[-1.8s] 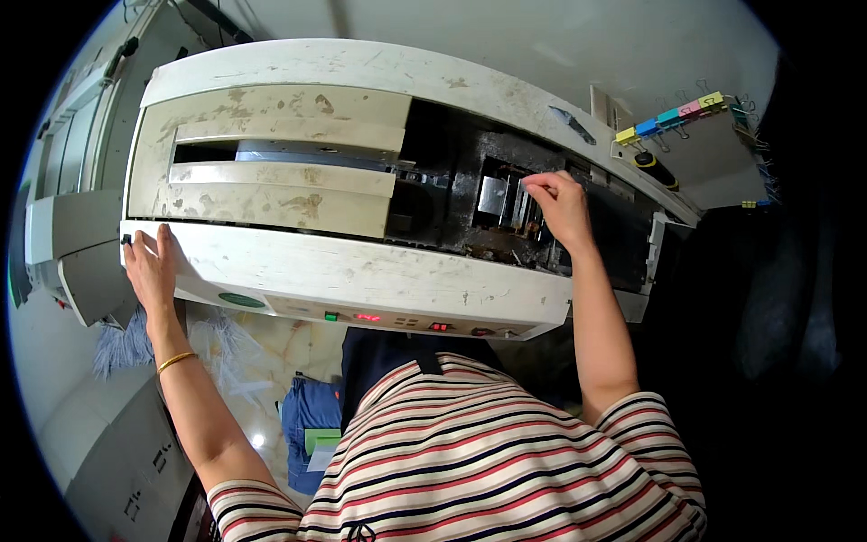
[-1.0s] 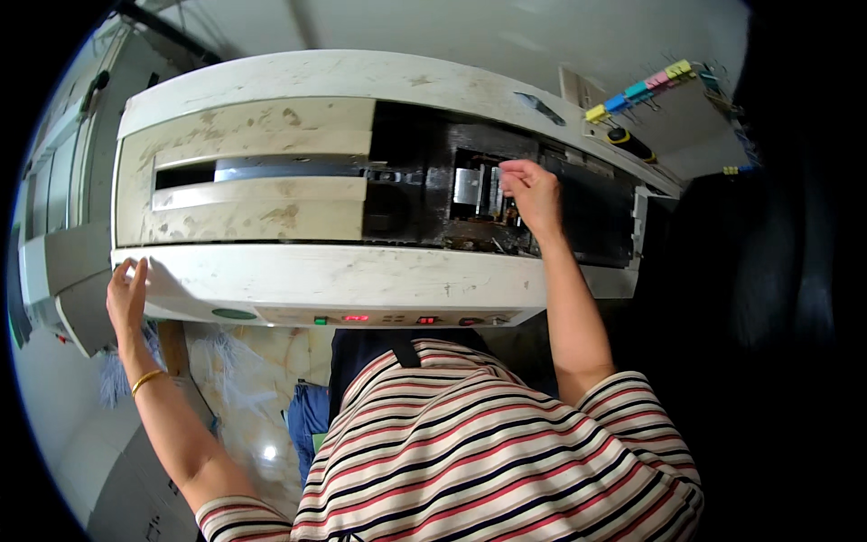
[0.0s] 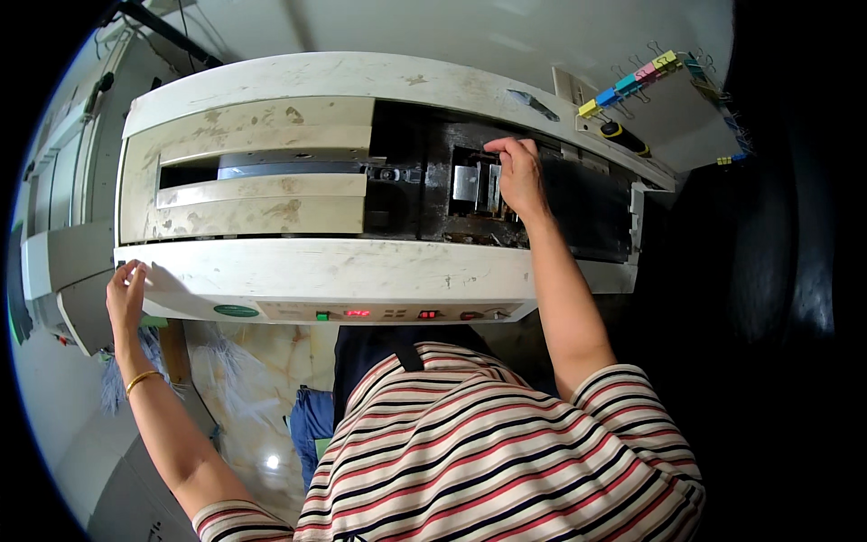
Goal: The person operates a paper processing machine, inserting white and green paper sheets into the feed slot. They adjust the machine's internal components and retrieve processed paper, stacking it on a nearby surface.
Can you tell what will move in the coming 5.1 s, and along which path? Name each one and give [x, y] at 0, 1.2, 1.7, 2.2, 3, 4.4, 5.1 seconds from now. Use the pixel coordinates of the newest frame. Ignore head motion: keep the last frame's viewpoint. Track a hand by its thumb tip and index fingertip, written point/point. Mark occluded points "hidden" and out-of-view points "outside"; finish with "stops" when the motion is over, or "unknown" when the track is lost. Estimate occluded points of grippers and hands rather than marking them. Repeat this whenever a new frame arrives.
metal scraper blade: [534, 104] [534, 104] [520, 95] [531, 102] [463, 216] [361, 289] [424, 323]
left hand: [140, 266]/[135, 263] [140, 267]/[135, 263] [141, 269]/[135, 264] [142, 268]/[136, 263] [145, 264]/[138, 258] [328, 284]/[319, 257] [413, 318]/[417, 300]
right hand: [501, 153]/[491, 146] [537, 121]/[537, 114] [521, 102]/[525, 96] [533, 111]/[542, 101] [483, 211]/[475, 210] [409, 278]/[390, 272] [447, 312]/[427, 302]

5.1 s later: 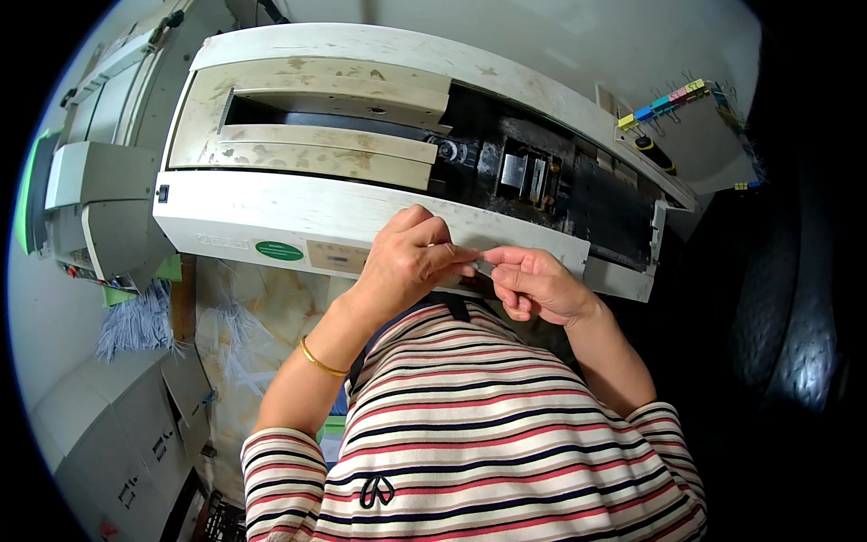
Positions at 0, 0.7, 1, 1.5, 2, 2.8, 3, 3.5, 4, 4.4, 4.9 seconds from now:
metal scraper blade: [484, 267] [633, 184] [679, 180] hidden hidden hidden hidden hidden hidden hidden hidden
small pale strip: hidden hidden [488, 220] [526, 218] hidden hidden hidden hidden hidden hidden hidden
left hand: [464, 271]/[473, 252] [487, 214]/[485, 206] [484, 226]/[480, 220] [513, 223]/[508, 219] [436, 145]/[431, 131] [376, 113]/[396, 95] [370, 111]/[390, 89] [364, 108]/[392, 98] [360, 92]/[388, 85] [366, 99]/[393, 94] [358, 91]/[383, 83]
right hand: [497, 269]/[476, 263] [638, 190]/[636, 182] [688, 185]/[687, 177] [661, 179]/[661, 171] [540, 178]/[538, 174] [530, 153]/[526, 147] [535, 176]/[532, 170] [532, 210]/[531, 201] stops

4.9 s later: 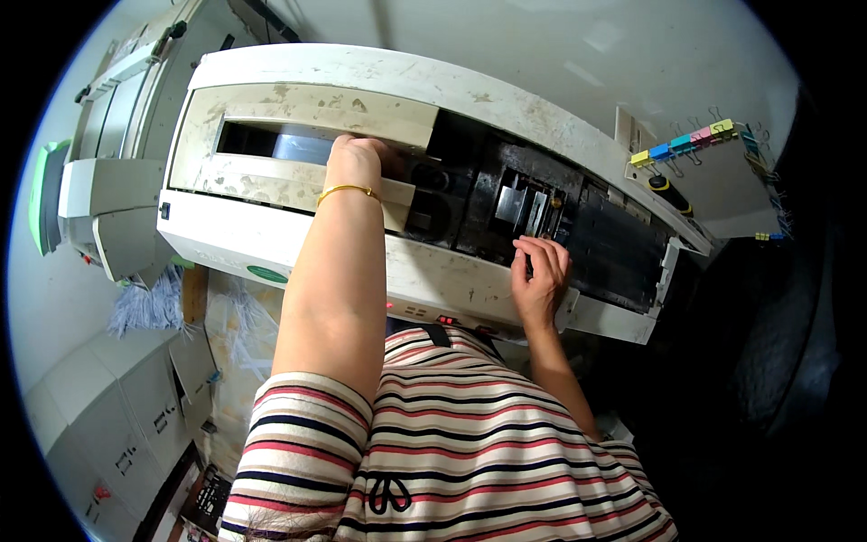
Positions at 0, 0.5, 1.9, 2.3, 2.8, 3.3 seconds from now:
left hand: [354, 111]/[380, 101] [351, 108]/[373, 97] [335, 131]/[347, 120] [322, 134]/[347, 133] [357, 115]/[383, 96] [271, 112]/[295, 94]
right hand: [519, 252]/[520, 243] [518, 251]/[517, 243] [514, 246]/[512, 239] [383, 138]/[371, 130] [488, 128]/[483, 123] [532, 181]/[534, 176]

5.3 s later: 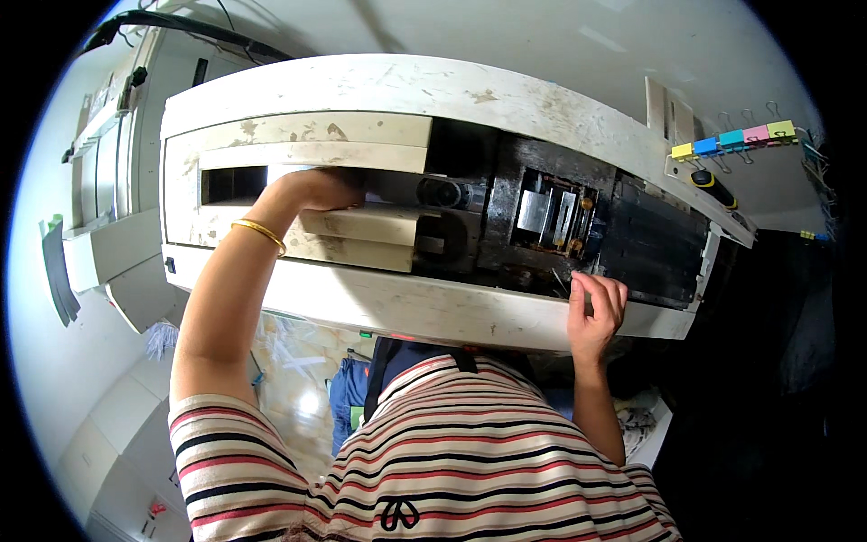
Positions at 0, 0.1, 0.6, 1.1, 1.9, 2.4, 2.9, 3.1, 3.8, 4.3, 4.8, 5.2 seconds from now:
left hand: [361, 193]/[363, 186] [373, 192]/[372, 182] [374, 193]/[377, 189] [381, 203]/[395, 203] [381, 198]/[392, 198] [376, 198]/[393, 204] [383, 200]/[391, 201] [382, 200]/[395, 201] [388, 201]/[402, 202] [404, 199]/[413, 196] [404, 201]/[407, 199] [409, 206]/[405, 199]

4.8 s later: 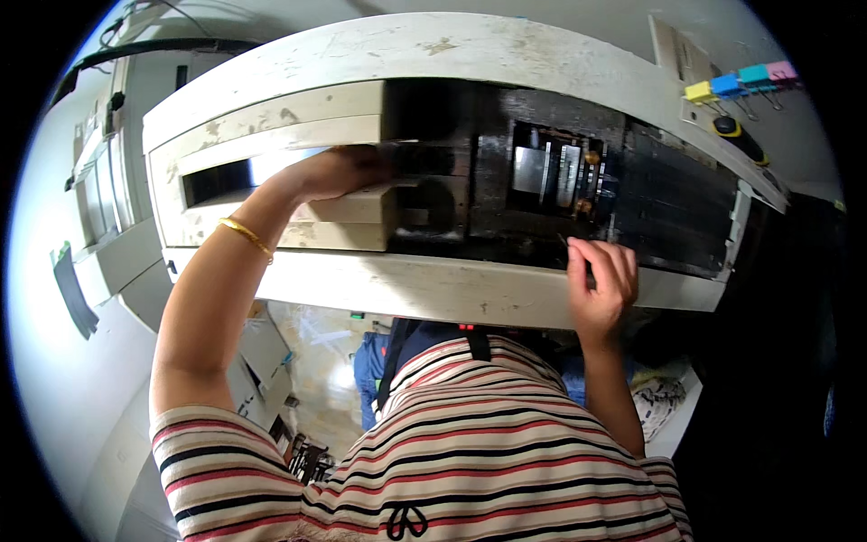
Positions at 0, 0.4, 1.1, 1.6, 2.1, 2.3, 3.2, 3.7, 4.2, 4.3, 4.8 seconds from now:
small pale strip: hidden hidden hidden hidden [383, 345] [358, 363] hidden hidden hidden hidden hidden
left hand: [385, 173]/[391, 170] [374, 181]/[370, 173] [403, 271]/[392, 257] [374, 297]/[364, 293] [375, 332]/[367, 323] [364, 344]/[361, 337] [404, 389]/[410, 381] [414, 436]/[406, 427] [378, 417]/[375, 409] [357, 416]/[353, 410] [329, 419]/[321, 416]
right hand: [574, 249]/[578, 242] [574, 255]/[579, 247] [562, 161]/[560, 154] [586, 136]/[585, 131] [612, 330]/[599, 337] [513, 378]/[506, 380] [319, 407]/[317, 404] [299, 370]/[298, 368] [349, 411]/[348, 408] [365, 417]/[364, 414] [408, 409]/[406, 402]

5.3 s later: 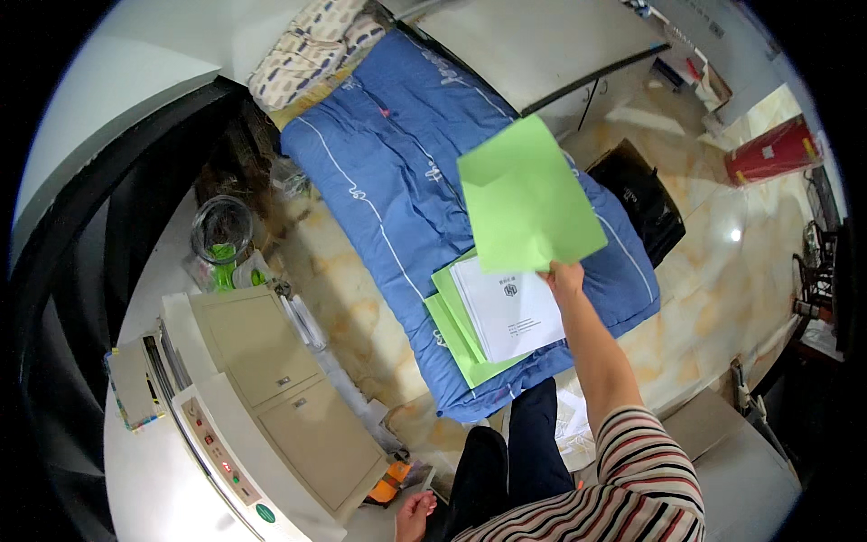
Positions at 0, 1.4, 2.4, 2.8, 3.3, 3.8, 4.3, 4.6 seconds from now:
green paper sheet: [530, 198] [273, 538] [202, 411] [170, 366] [171, 362] [176, 360] [187, 336] [188, 339]
left hand: [426, 499]/[433, 498] outside [206, 492]/[210, 473] [179, 453]/[173, 443] [169, 431]/[167, 422] [170, 416]/[168, 421] [172, 362]/[170, 368] [186, 363]/[182, 371]
right hand: [548, 265]/[550, 251] [392, 518]/[377, 510] [190, 388]/[192, 376] [152, 344]/[157, 343] [154, 339]/[162, 339] [157, 335]/[163, 334] [158, 320]/[163, 321] [160, 326]/[165, 325]

